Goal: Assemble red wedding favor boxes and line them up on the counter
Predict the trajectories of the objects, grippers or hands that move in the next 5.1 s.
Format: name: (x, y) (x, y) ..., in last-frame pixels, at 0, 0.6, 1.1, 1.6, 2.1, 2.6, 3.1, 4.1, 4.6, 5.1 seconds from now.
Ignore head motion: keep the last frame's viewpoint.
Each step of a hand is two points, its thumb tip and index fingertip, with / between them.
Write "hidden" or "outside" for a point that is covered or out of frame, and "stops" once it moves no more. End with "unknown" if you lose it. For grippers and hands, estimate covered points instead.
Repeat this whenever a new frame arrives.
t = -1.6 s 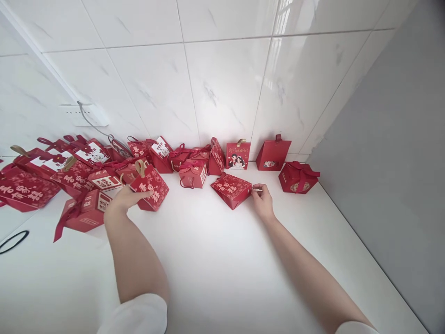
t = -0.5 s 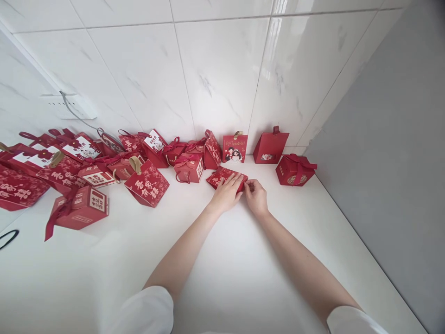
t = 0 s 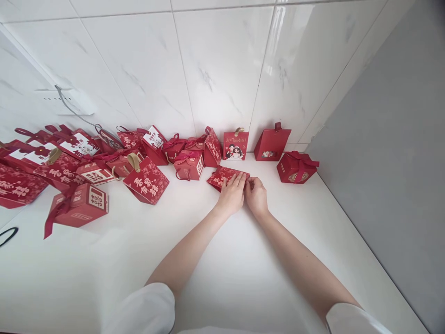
red floral favor box with red loop: (227, 178) (227, 179) (227, 178) (227, 178) (231, 179) (231, 180) (229, 176) (229, 187) stops
left hand: (242, 191)/(246, 175) (243, 191)/(247, 175) (242, 190)/(247, 176) (242, 191)/(247, 175) (237, 192)/(242, 177) (226, 185)/(226, 172) (217, 177)/(212, 161) (226, 174)/(227, 169) (230, 179)/(231, 168) (228, 176)/(229, 172)
right hand: (249, 182)/(247, 182) (249, 182)/(249, 183) (251, 182)/(249, 182) (250, 183)/(248, 183) (249, 184)/(249, 173) (237, 191)/(241, 179) (243, 191)/(244, 182) (243, 185)/(247, 167) (237, 178)/(238, 157) (239, 178)/(234, 172)

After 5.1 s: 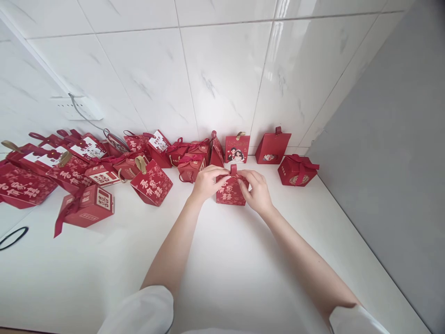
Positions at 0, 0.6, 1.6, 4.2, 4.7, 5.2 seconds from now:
red floral favor box with red loop: (232, 188) (232, 194) (203, 218) hidden hidden outside
left hand: (231, 178)/(231, 174) (227, 176)/(228, 174) (118, 201)/(131, 197) unknown
right hand: (241, 180)/(236, 174) (240, 191)/(240, 182) (207, 202)/(211, 200) (168, 256)/(168, 255) (169, 255)/(169, 254) (164, 258)/(162, 256)

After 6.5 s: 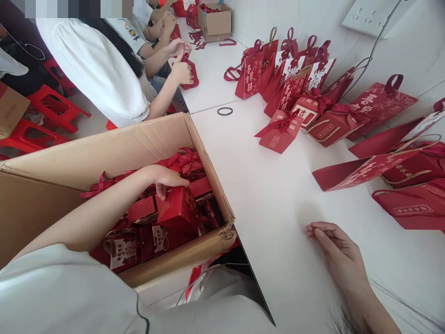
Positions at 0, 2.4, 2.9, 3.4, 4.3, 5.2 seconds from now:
right hand: (317, 231)/(314, 224) outside unknown

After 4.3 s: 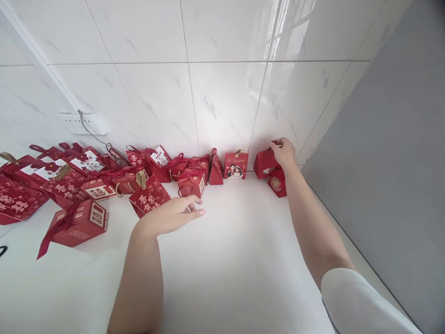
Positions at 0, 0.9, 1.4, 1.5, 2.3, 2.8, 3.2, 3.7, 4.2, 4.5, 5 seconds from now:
plain red triangular favor box with small cartoon print: (266, 161) (229, 206) (225, 205) (226, 204) (227, 204) (228, 204) (227, 204) (225, 206) stops
left hand: (205, 208)/(203, 206) (220, 195)/(226, 187) (222, 193)/(224, 184) (222, 192)/(223, 185) (224, 193)/(224, 190) (225, 195)/(225, 189) (224, 194)/(226, 190) (227, 192)/(226, 189) (225, 189)/(224, 192) stops
right hand: (272, 144)/(274, 145) (238, 189)/(228, 179) (233, 192)/(227, 179) (233, 192)/(228, 181) (235, 189)/(232, 188) (234, 190)/(233, 189) (234, 189)/(234, 190) (232, 190)/(231, 191) (235, 193)/(227, 192) (240, 201)/(228, 195) (235, 203)/(229, 193)

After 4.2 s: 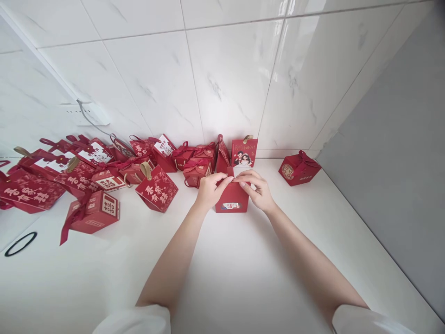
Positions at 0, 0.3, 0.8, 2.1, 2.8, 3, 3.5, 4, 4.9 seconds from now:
right hand: (243, 183)/(235, 182) (249, 191)/(236, 185) (243, 193)/(236, 183) (234, 196)/(231, 180) (232, 197)/(229, 184) (233, 195)/(229, 184) (232, 196)/(228, 185) (245, 191)/(239, 185) (235, 200)/(235, 185)

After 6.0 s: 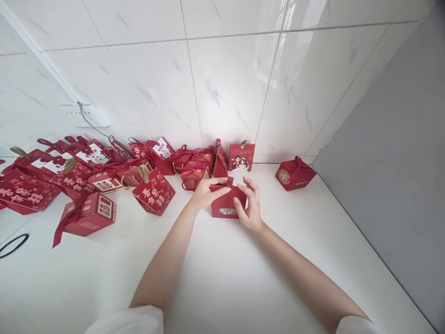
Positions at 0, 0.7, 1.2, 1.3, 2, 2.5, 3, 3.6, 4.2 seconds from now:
plain red triangular favor box with small cartoon print: (227, 202) (229, 204) (229, 203) (230, 202) (230, 189) (232, 189) (232, 183) (234, 190) (222, 194)
left hand: (231, 189)/(231, 182) (230, 190)/(228, 193) (228, 189)/(227, 187) (228, 189)/(227, 189) (216, 188)/(218, 178) (218, 187)/(224, 183) (222, 191)/(221, 184) (218, 195)/(219, 192) (221, 208)/(210, 193)
right hand: (238, 199)/(239, 185) (227, 185)/(234, 189) (233, 190)/(235, 189) (233, 190)/(235, 191) (240, 191)/(237, 183) (246, 189)/(240, 186) (246, 189)/(246, 187) (249, 197)/(243, 202) (233, 217)/(238, 223)

